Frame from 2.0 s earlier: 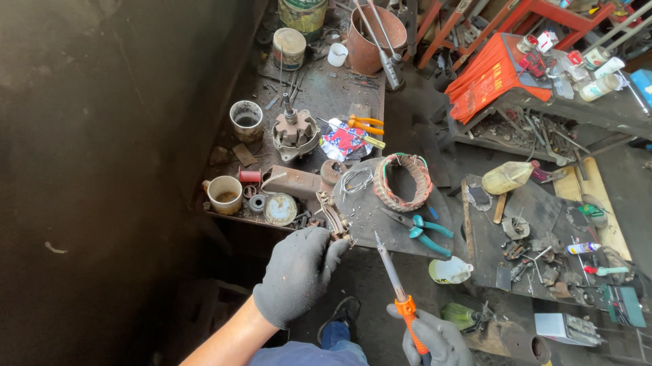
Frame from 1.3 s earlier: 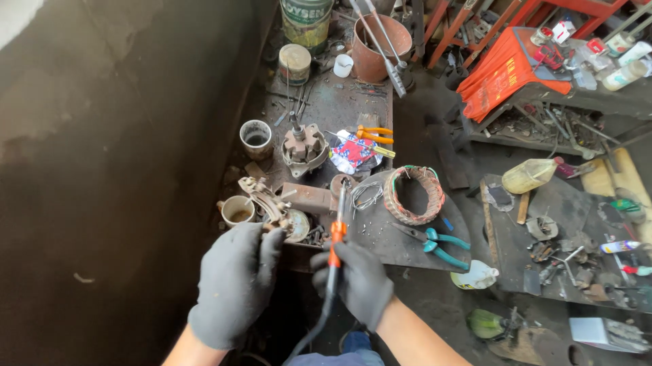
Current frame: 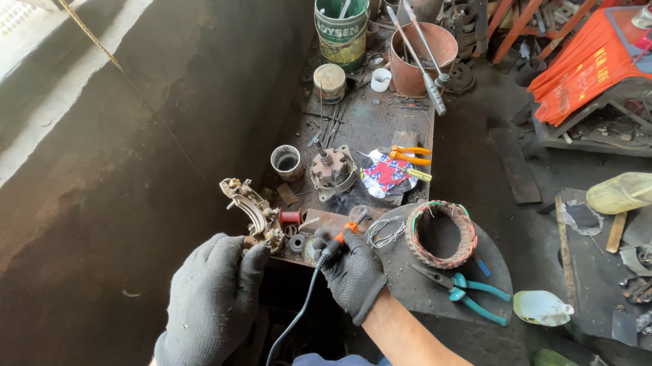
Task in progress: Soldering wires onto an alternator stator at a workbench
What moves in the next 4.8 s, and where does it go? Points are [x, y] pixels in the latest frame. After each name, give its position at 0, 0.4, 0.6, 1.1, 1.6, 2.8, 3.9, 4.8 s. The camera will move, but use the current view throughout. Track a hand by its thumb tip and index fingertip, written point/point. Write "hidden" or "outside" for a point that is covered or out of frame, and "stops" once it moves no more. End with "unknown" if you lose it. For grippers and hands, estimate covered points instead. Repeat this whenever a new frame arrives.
orange-handled soldering iron: [349, 229] [351, 228] [352, 228] [341, 238] [379, 326] outside outside outside
horseshoe-shaped metal rectifier plate: [252, 208] [252, 213] [252, 217] [247, 226] [296, 247] [364, 280] [362, 275] [364, 280]
left hand: [262, 250]/[250, 255] [262, 254]/[248, 265] [263, 257]/[246, 270] [257, 266]/[242, 281] [293, 275]/[292, 282] [364, 316]/[359, 306] [376, 312]/[366, 310] [378, 316]/[373, 324]
right hand: [349, 225]/[329, 230] [348, 226]/[334, 230] [352, 227]/[342, 244] [336, 243]/[326, 252] [375, 343]/[368, 339] outside outside outside

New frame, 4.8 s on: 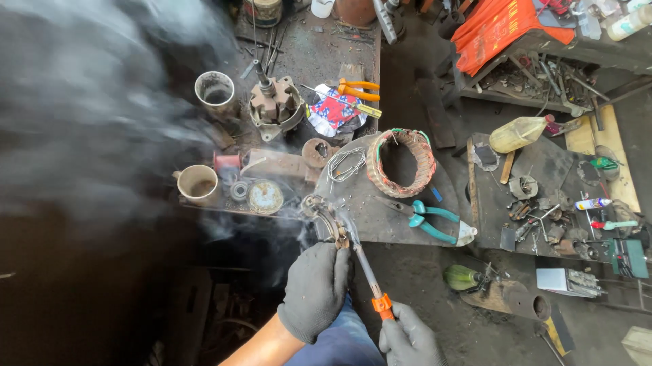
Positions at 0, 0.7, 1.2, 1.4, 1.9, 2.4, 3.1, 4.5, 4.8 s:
horseshoe-shaped metal rectifier plate: [326, 219] [332, 224] [337, 222] [336, 223] [334, 224] [335, 223] [339, 221] stops
right hand: [386, 320]/[376, 304] [378, 323]/[368, 318] [383, 321]/[376, 301] [382, 320]/[379, 299] [377, 323]/[371, 299] [370, 320]/[376, 295] [378, 321]/[370, 303] [386, 317]/[387, 290] [382, 313]/[385, 287]

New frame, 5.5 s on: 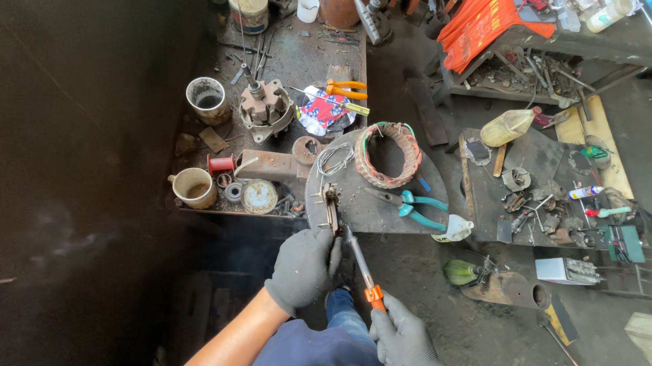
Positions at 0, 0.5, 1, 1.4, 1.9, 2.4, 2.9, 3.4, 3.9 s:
orange-handled soldering iron: [374, 294] [382, 292] [381, 300] [377, 300] [373, 284] [377, 284] [378, 278] [380, 268] [381, 263]
horseshoe-shaped metal rectifier plate: [331, 207] [315, 192] [319, 214] [324, 213] [326, 207] [328, 209] [329, 210] stops
left hand: [340, 243]/[329, 250] [325, 213]/[314, 236] [301, 248]/[310, 231] [300, 221]/[308, 213] [303, 212]/[312, 204] [304, 216]/[312, 205] [304, 217]/[310, 203] [303, 221]/[313, 205] [309, 226]/[312, 204]
right hand: [377, 311]/[371, 288] [384, 311]/[381, 284] [388, 318]/[387, 290] [385, 319]/[386, 288] [381, 303]/[382, 272] [385, 302]/[384, 271] [387, 296]/[386, 263] [391, 285]/[385, 256] [390, 279]/[385, 253]

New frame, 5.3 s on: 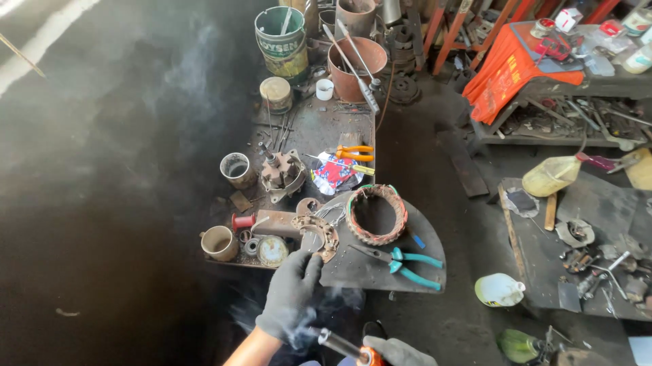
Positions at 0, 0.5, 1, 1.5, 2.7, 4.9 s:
orange-handled soldering iron: [368, 356] [400, 309] [380, 289] [371, 281] [213, 245] [205, 242]
horseshoe-shaped metal rectifier plate: [321, 232] [337, 225] [331, 234] stops
left hand: [319, 257]/[313, 272] [343, 249]/[342, 243] [345, 263]/[339, 269] [330, 261]/[307, 268] [217, 265]/[209, 270] outside
right hand: [371, 364]/[366, 343] [398, 318]/[384, 302] [380, 310]/[371, 304] [369, 305]/[363, 292] [329, 334]/[321, 320] [442, 161]/[424, 151]

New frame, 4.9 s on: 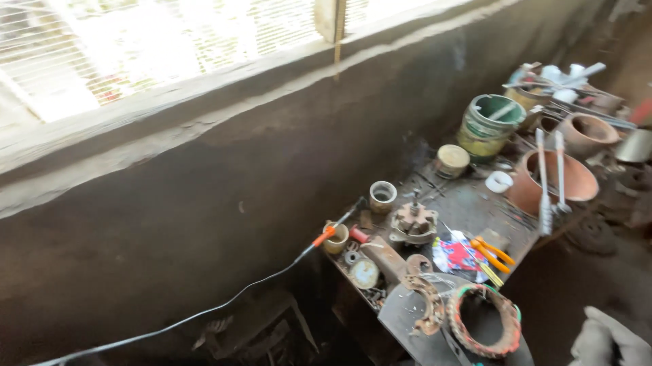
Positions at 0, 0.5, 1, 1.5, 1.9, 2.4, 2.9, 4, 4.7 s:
horseshoe-shaped metal rectifier plate: [430, 299] [430, 299] [430, 299] [430, 299] [430, 299] [428, 293] [422, 292] [520, 306] [556, 339]
left hand: [45, 221]/[51, 220] [140, 220]/[147, 221] unknown
right hand: [602, 315]/[585, 293] [562, 348]/[563, 332] outside outside outside outside/[525, 350] outside [528, 331]/[529, 316] [590, 354]/[552, 332]

